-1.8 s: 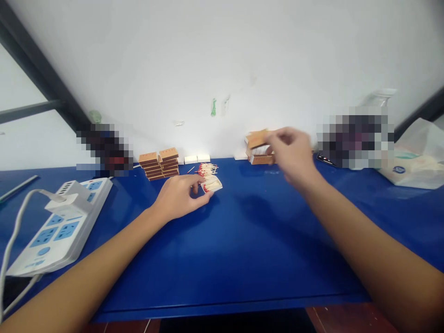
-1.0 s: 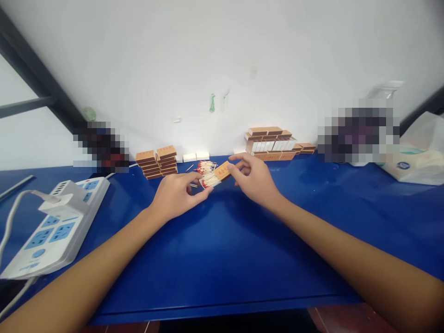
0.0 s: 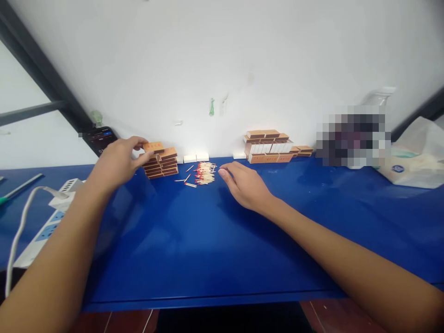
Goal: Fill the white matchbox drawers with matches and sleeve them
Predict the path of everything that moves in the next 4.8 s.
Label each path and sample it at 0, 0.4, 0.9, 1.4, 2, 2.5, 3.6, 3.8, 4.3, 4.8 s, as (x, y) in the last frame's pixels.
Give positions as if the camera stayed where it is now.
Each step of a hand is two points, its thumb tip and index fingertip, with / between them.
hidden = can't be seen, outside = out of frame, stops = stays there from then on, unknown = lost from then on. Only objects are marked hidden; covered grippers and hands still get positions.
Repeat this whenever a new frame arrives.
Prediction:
brown matchbox sleeve: (153, 147) (145, 152) stops
white matchbox drawer: (239, 155) (239, 155) (239, 155) (236, 155) (205, 197) (204, 195) (186, 199) (184, 198) (182, 196) (178, 194)
left hand: (151, 151)/(146, 143) (145, 158)/(140, 151) (154, 154)/(145, 137) (214, 201)/(207, 202) (209, 208)/(204, 181) (212, 209)/(204, 193) (190, 209)/(182, 202) (188, 207)/(180, 201) (185, 206)/(177, 200) (181, 203)/(174, 198)
right hand: (222, 171)/(220, 173) (222, 171)/(222, 176) (222, 173)/(223, 178) (238, 157)/(237, 154) (218, 200)/(216, 204) (215, 203)/(216, 201) (196, 185)/(199, 187) (193, 196)/(195, 197) (186, 180)/(187, 177) (182, 181)/(182, 177)

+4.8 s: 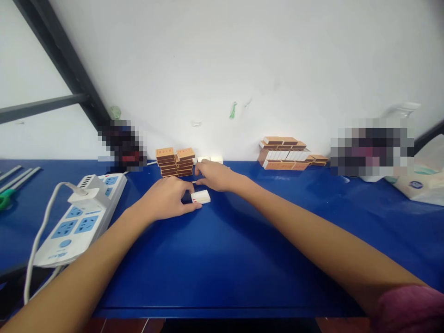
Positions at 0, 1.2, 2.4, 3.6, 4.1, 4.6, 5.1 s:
white matchbox drawer: (201, 197) (197, 193) (219, 206) stops
left hand: (199, 205)/(191, 199) (198, 200)/(188, 193) (218, 214)/(211, 204) (218, 214)/(210, 204) stops
right hand: (198, 183)/(198, 178) (211, 170)/(207, 171) (236, 187)/(236, 187) (231, 185)/(234, 187) (226, 192)/(226, 190) (224, 189)/(226, 187) (228, 191)/(232, 192)

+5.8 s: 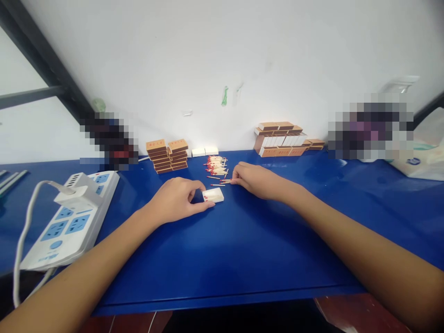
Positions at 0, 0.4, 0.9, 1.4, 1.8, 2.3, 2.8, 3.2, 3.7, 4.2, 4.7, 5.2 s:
red-tipped match: (226, 180) (220, 184) (218, 197) hidden hidden hidden hidden hidden hidden hidden hidden hidden
red-tipped match: hidden hidden hidden hidden hidden hidden (224, 181) (225, 180) (214, 195) hidden hidden hidden
right hand: (232, 180)/(237, 182) (228, 183)/(233, 187) (223, 196)/(223, 194) (226, 196)/(232, 200) (226, 190)/(232, 196) (222, 196)/(227, 200) (231, 181)/(234, 178) (231, 178)/(233, 181) (217, 190)/(217, 193) (214, 180)/(215, 179) (214, 189)/(218, 190) (221, 194)/(222, 196)

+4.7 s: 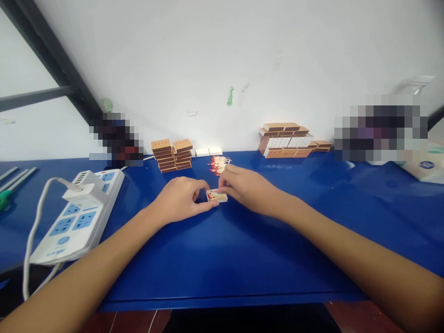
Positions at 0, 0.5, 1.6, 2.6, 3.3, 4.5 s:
right hand: (218, 188)/(222, 189) (225, 194)/(226, 195) (223, 193)/(224, 195) (223, 191)/(226, 194) (223, 186)/(227, 189) (225, 175)/(227, 176)

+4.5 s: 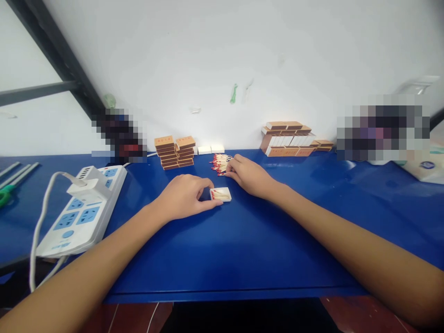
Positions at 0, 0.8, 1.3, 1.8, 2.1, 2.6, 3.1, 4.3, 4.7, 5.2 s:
small bunch of red-tipped matches: (223, 173) (216, 193) (219, 192) hidden hidden hidden hidden hidden hidden hidden
right hand: (227, 172)/(230, 174) (221, 189)/(223, 192) (225, 191)/(227, 194) (225, 189)/(227, 191) (223, 188)/(228, 191) (222, 188)/(226, 192) (229, 173)/(227, 169) (229, 177)/(231, 176) (231, 176)/(231, 176) (234, 176)/(232, 180)

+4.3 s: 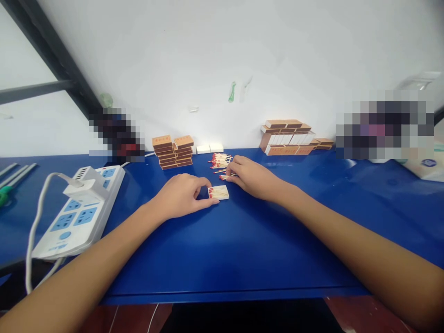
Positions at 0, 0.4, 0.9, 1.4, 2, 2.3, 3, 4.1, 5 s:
small bunch of red-tipped matches: (225, 177) (225, 177) (225, 177) (224, 180) (219, 190) (218, 191) hidden hidden hidden
right hand: (228, 177)/(230, 176) (229, 175)/(230, 175) (232, 176)/(231, 180) (228, 181)/(233, 184) (228, 192)/(229, 194) (227, 190)/(227, 194) (227, 187)/(226, 192) (232, 190)/(223, 195) (233, 176)/(236, 173)

